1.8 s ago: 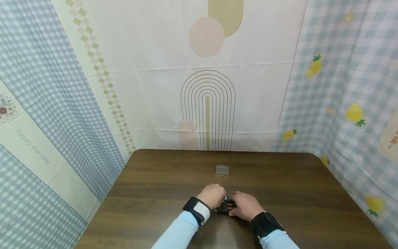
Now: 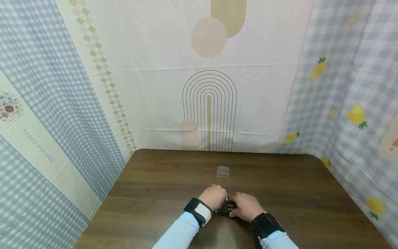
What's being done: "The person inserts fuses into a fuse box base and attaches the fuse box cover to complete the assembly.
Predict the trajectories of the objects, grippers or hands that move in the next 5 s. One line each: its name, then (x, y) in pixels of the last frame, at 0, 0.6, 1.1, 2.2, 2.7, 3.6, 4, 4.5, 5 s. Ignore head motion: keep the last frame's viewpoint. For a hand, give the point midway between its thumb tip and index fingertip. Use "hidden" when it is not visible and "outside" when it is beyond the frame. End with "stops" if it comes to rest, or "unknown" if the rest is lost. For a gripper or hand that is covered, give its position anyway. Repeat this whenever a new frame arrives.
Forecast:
left hand: (224, 202) (225, 201) (225, 201) (217, 188) stops

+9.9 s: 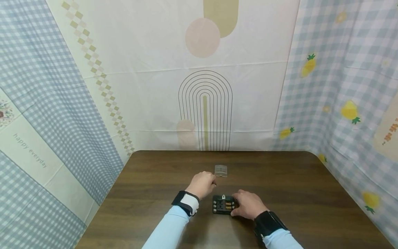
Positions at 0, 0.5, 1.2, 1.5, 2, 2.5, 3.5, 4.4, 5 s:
small green blade fuse: (216, 184) (217, 185) (220, 194) (220, 198) hidden hidden hidden hidden hidden
left hand: (217, 185) (219, 186) (222, 194) (223, 198) (224, 203) stops

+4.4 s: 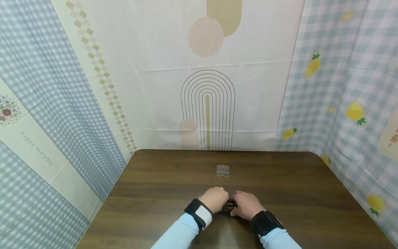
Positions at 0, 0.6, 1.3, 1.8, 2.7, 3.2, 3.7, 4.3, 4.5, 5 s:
left hand: (226, 202) (226, 202) (226, 203) (224, 203) (219, 184) (208, 189) (205, 197) stops

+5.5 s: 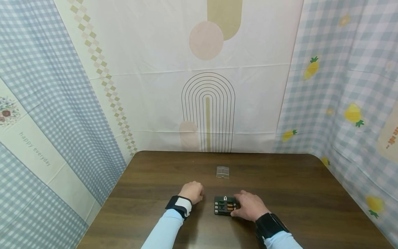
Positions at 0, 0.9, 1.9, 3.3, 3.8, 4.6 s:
small orange blade fuse: hidden (210, 188) (221, 196) hidden hidden hidden
left hand: (203, 197) (211, 189) (221, 197) (224, 209) stops

